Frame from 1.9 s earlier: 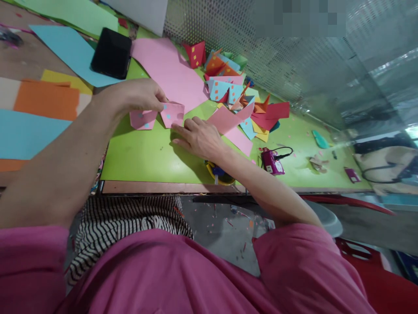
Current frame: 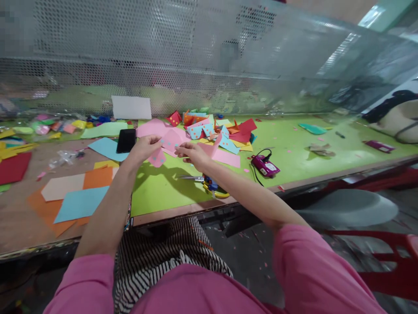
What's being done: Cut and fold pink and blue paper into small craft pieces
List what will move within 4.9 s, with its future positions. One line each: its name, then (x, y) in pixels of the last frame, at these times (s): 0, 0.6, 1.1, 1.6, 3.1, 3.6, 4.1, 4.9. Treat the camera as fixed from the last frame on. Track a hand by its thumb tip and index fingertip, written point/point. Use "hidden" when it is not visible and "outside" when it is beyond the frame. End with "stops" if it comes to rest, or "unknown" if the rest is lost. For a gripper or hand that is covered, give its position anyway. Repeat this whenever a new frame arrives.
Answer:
folded pink paper piece with blue dots: (168, 144) (169, 144) (169, 153) (187, 123) (190, 129) stops
large pink paper sheet: (152, 130) (152, 130) (152, 130) (152, 130) (152, 130) (161, 131) (165, 132) (165, 136)
blue glue gun: (212, 184) (212, 184) (212, 184) (212, 184) (212, 184) (212, 184) (212, 184) (218, 172)
left hand: (168, 141)/(166, 141) (166, 144)/(169, 143) (167, 149)/(167, 150) (159, 138)/(159, 141) (174, 153)/(171, 152) (173, 150)/(173, 146) (165, 144)/(157, 148) (169, 154)/(160, 155)
right hand: (174, 147)/(179, 149) (176, 149)/(179, 149) (176, 147)/(179, 145) (198, 115)/(200, 117) unknown

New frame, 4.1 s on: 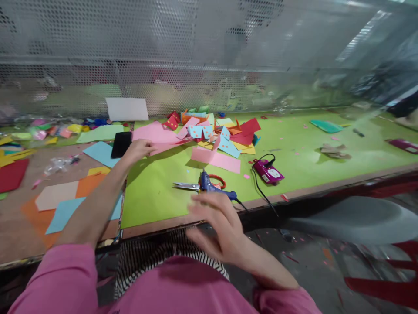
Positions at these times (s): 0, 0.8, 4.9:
large pink paper sheet: (157, 137) (153, 141) (159, 200)
blue glue gun: (210, 185) (213, 180) (236, 169)
yellow-handled scissors: (197, 188) (197, 188) (220, 176)
left hand: (159, 148)/(150, 153) (164, 159)/(154, 160) (124, 199)/(133, 183)

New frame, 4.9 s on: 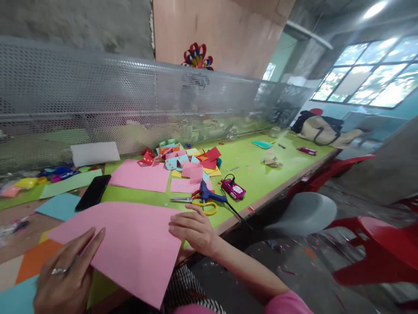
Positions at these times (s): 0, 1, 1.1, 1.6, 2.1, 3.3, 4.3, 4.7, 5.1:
large pink paper sheet: (127, 244) (137, 224) (138, 225) (133, 222) (130, 224) (132, 229) stops
left hand: (89, 260)/(101, 234) (134, 256)/(139, 253) (134, 257)/(139, 253) (120, 252)/(128, 251) (115, 248)/(115, 255) (117, 240)/(107, 251) (119, 237)/(107, 242) (117, 238)/(106, 239) (112, 242)/(107, 235)
right hand: (177, 235)/(166, 231) (177, 232)/(171, 234) (177, 231)/(172, 233) (179, 225)/(176, 226) (178, 229)/(180, 229) (179, 237)/(189, 240) (180, 234)/(190, 240) stops

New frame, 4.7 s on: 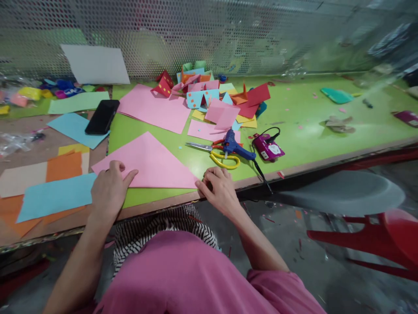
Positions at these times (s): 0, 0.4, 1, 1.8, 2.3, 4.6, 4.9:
left hand: (133, 170)/(123, 167) (128, 171)/(124, 164) (130, 169)/(122, 161) (189, 216)/(175, 179) (135, 203)/(117, 171) (145, 215)/(137, 183) (173, 214)/(164, 183)
right hand: (196, 180)/(204, 187) (196, 180)/(204, 186) (196, 183)/(189, 178) (198, 184)/(187, 178) (197, 185)/(186, 179) (182, 207)/(185, 189) (193, 202)/(192, 190)

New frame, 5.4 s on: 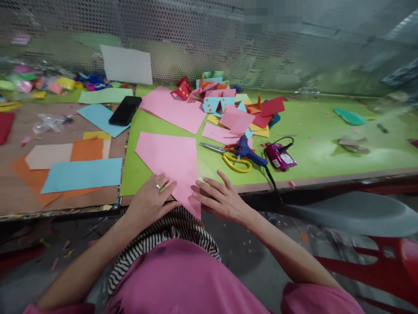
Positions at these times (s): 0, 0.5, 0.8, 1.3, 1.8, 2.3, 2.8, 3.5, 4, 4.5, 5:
large pink paper sheet: (171, 164) (172, 152) (175, 152) (171, 157) (171, 159) (171, 135) (162, 156) (166, 159) (164, 158) (166, 159) (168, 157)
left hand: (180, 201)/(175, 182) (164, 175)/(167, 171) (156, 148)/(162, 160) (146, 166)/(158, 150) (151, 168)/(164, 163) (125, 144)/(107, 111) (126, 162)/(129, 160) (132, 174)/(127, 180) (135, 169)/(127, 178) (136, 170)/(127, 177) (133, 173)/(155, 166)
right hand: (202, 201)/(191, 194) (195, 174)/(188, 174) (199, 164)/(184, 163) (191, 175)/(179, 176) (225, 150)/(215, 144) (189, 129)/(186, 132) (185, 151)/(181, 155) (189, 163)/(194, 169) (190, 162)/(194, 168) (191, 165)/(193, 167) (188, 175)/(176, 171)

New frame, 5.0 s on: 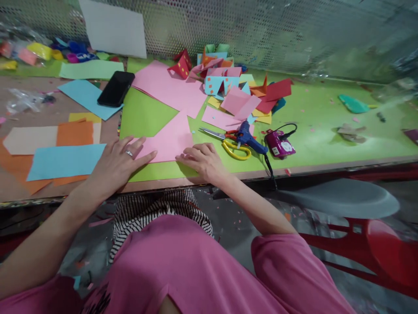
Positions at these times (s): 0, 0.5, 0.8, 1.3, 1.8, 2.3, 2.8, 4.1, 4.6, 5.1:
large pink paper sheet: (167, 143) (166, 143) (166, 142) (166, 145) (168, 153) (173, 165) (186, 146) (177, 144) (179, 143) (176, 132)
left hand: (129, 160)/(153, 152) (191, 190)/(178, 156) (176, 193)/(165, 156) (149, 183)/(142, 152) (159, 198)/(159, 169) (141, 161)/(144, 161) (139, 153)/(142, 152) (163, 135)/(164, 139) (166, 139)/(166, 141) (121, 138)/(129, 150)
right hand: (187, 162)/(175, 157) (187, 163)/(178, 159) (190, 164)/(176, 157) (188, 161)/(177, 158) (190, 187)/(194, 164) (206, 141)/(206, 150) (214, 97)/(209, 112) (179, 108)/(187, 121) (182, 104)/(182, 119) (213, 78)/(215, 97)

